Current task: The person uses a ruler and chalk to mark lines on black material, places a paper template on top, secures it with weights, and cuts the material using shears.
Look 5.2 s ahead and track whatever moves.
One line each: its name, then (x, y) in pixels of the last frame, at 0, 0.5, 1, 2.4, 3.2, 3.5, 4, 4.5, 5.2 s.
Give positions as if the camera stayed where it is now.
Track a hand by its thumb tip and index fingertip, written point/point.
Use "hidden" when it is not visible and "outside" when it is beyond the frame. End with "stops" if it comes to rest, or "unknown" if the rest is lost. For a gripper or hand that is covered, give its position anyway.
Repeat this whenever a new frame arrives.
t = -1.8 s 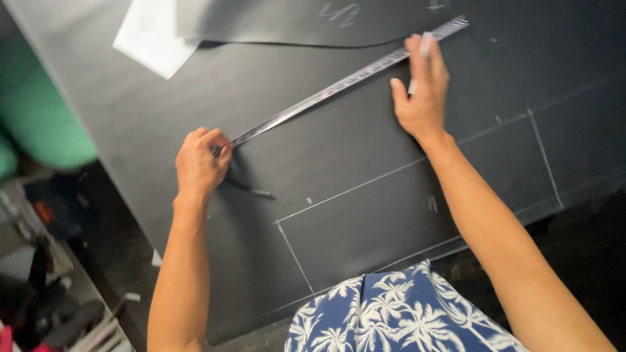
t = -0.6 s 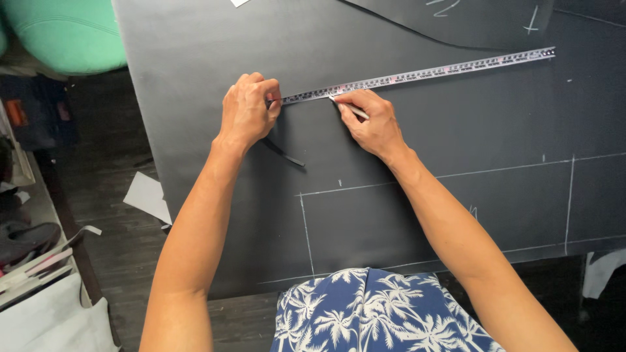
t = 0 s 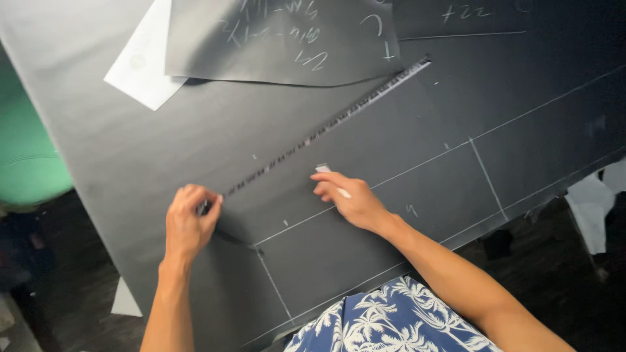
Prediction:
black tape measure: (203, 206) (271, 265) (309, 237) (341, 242) (330, 178) (328, 173) (207, 228) (223, 216) (226, 216)
white chalk pencil: (335, 184) (449, 145) (449, 75) (320, 124) (322, 124) (331, 124) (326, 116) (217, 132) (183, 141)
left hand: (220, 197)/(212, 200) (269, 256)/(263, 253) (318, 222)/(312, 217) (330, 225)/(329, 230) (320, 167)/(317, 174) (315, 166)/(313, 175) (198, 223)/(197, 229) (209, 216)/(207, 226) (206, 218)/(205, 225)
right hand: (327, 188)/(317, 179) (456, 136)/(442, 139) (442, 72)/(423, 81) (323, 131)/(300, 129) (327, 133)/(303, 133) (329, 134)/(306, 132) (323, 135)/(299, 116) (210, 138)/(201, 138) (178, 148)/(175, 149)

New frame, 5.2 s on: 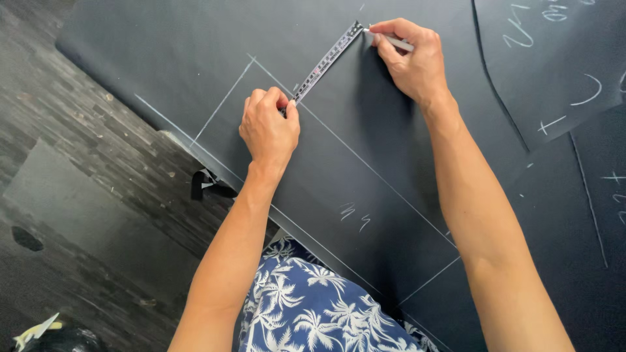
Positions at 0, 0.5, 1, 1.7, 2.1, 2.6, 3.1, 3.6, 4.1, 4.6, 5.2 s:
black tape measure: (285, 110) (287, 111) (265, 115) (400, 214) (388, 233) (416, 273) (415, 300) stops
white chalk pencil: (391, 40) (397, 44) (575, 272) outside outside outside (579, 324) outside outside outside outside
long metal ruler: outside outside outside outside outside outside (511, 258) (596, 289) (574, 269) (561, 253) (582, 267)
left hand: (292, 105)/(284, 111) (298, 105)/(291, 110) (287, 110)/(279, 113) (425, 219)/(414, 222) (417, 237)/(405, 239) (458, 278)/(466, 251) (437, 218)/(440, 189) (430, 167)/(419, 122) (431, 164)/(417, 119) (439, 162)/(415, 115) (444, 166)/(415, 113)
right hand: (379, 36)/(374, 30) (390, 43)/(385, 35) (569, 261)/(561, 243) outside outside outside (537, 322)/(550, 316) outside outside outside/(614, 348) outside

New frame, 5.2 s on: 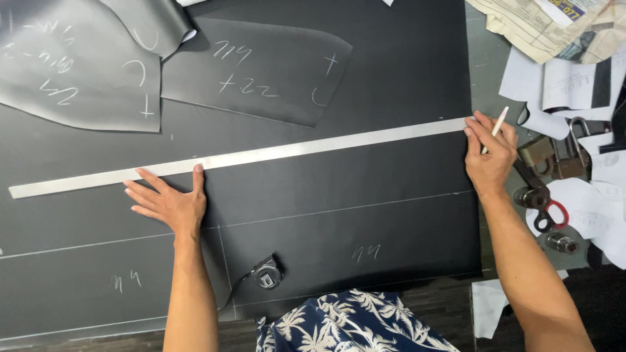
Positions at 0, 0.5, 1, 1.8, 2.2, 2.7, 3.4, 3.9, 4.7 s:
white chalk pencil: (495, 129) (493, 129) (493, 127) (490, 140) (503, 118) (500, 121) (465, 105) (257, 152) (177, 163)
long metal ruler: (249, 156) (246, 155) (255, 154) (265, 154) (255, 156) (254, 152) (240, 159) (233, 166) (217, 165)
left hand: (201, 169)/(136, 172) (199, 168)/(133, 171) (202, 167)/(134, 171) (209, 169)/(139, 178) (210, 170)/(143, 175) (215, 166)/(143, 171) (217, 169)/(141, 180) (226, 172)/(146, 183) (222, 176)/(144, 179)
right hand: (467, 129)/(468, 122) (466, 130)/(467, 120) (467, 131)/(468, 120) (476, 121)/(473, 111) (480, 128)/(477, 116) (475, 123)/(475, 112) (470, 107)/(459, 79) (250, 156)/(244, 153) (171, 166)/(165, 163)

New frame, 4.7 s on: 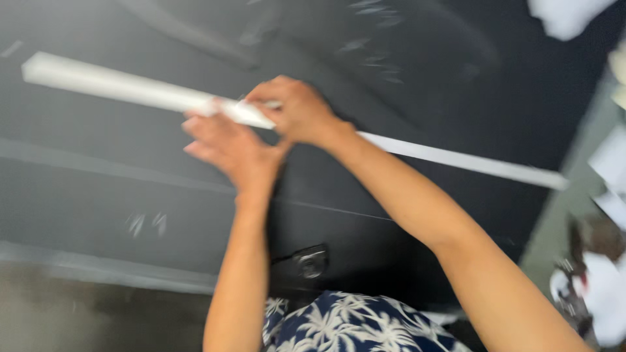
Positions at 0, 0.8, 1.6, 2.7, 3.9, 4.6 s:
white chalk pencil: (262, 105) (580, 166) (440, 148) (451, 163) (449, 158) (329, 132)
long metal ruler: (293, 123) (326, 120) (154, 121) (171, 123) (184, 124) (198, 129)
left hand: (290, 136)/(209, 106) (287, 121)/(206, 98) (114, 117)/outside (136, 125)/(12, 99) (148, 124)/(30, 97) (155, 127)/(43, 114)
right hand: (256, 105)/(249, 99) (576, 165)/(572, 158) (424, 166)/(426, 160) (439, 173)/(437, 163) (442, 168)/(440, 154) (343, 140)/(326, 128)

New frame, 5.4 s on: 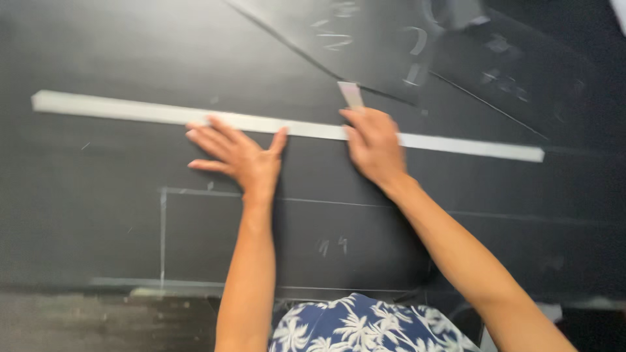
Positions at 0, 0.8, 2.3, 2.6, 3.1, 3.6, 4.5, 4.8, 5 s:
white chalk pencil: (353, 100) (433, 240) (333, 300) (332, 299) (362, 300) (345, 220) (330, 164) (333, 213) (359, 315)
long metal ruler: (289, 127) (364, 186) (329, 203) (328, 201) (330, 202) (328, 190) (309, 200) (312, 197) (319, 198)
left hand: (287, 130)/(206, 118) (282, 149)/(242, 118) (322, 202)/(344, 132) (321, 201)/(343, 132) (322, 204)/(344, 137) (320, 204)/(339, 135) (304, 206)/(316, 136) (307, 202)/(322, 132) (311, 206)/(329, 137)
right hand: (352, 131)/(346, 114) (415, 250)/(424, 238) (309, 320)/(322, 299) (308, 320)/(321, 299) (344, 311)/(353, 297) (348, 236)/(353, 217) (334, 174)/(334, 161) (345, 220)/(332, 215) (360, 317)/(354, 306)

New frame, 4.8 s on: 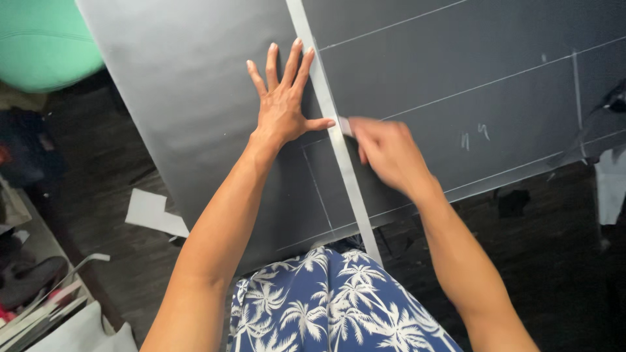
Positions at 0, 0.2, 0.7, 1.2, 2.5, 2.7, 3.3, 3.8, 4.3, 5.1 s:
white chalk pencil: (348, 128) (435, 231) (430, 266) (500, 281) hidden hidden (574, 185) (508, 100) (515, 135) outside
long metal ruler: (332, 122) (338, 121) (354, 126) (463, 113) (476, 112) (476, 112) (482, 113) (482, 106) (488, 97) outside
left hand: (331, 130)/(307, 49) (337, 133)/(315, 50) (356, 135)/(324, 61) (466, 101)/(462, 14) (470, 109)/(476, 9) (472, 108)/(479, 7) (474, 108)/(481, 8) (476, 111)/(478, 12) (483, 106)/(477, 7) (481, 59)/outside
right hand: (361, 131)/(351, 131) (436, 232)/(428, 222) (420, 254)/(410, 259) (491, 265)/(477, 278) (502, 262)/(488, 274) (499, 261)/(484, 267) (565, 204)/(581, 179) (516, 109)/(510, 89) (533, 139)/(521, 129) outside

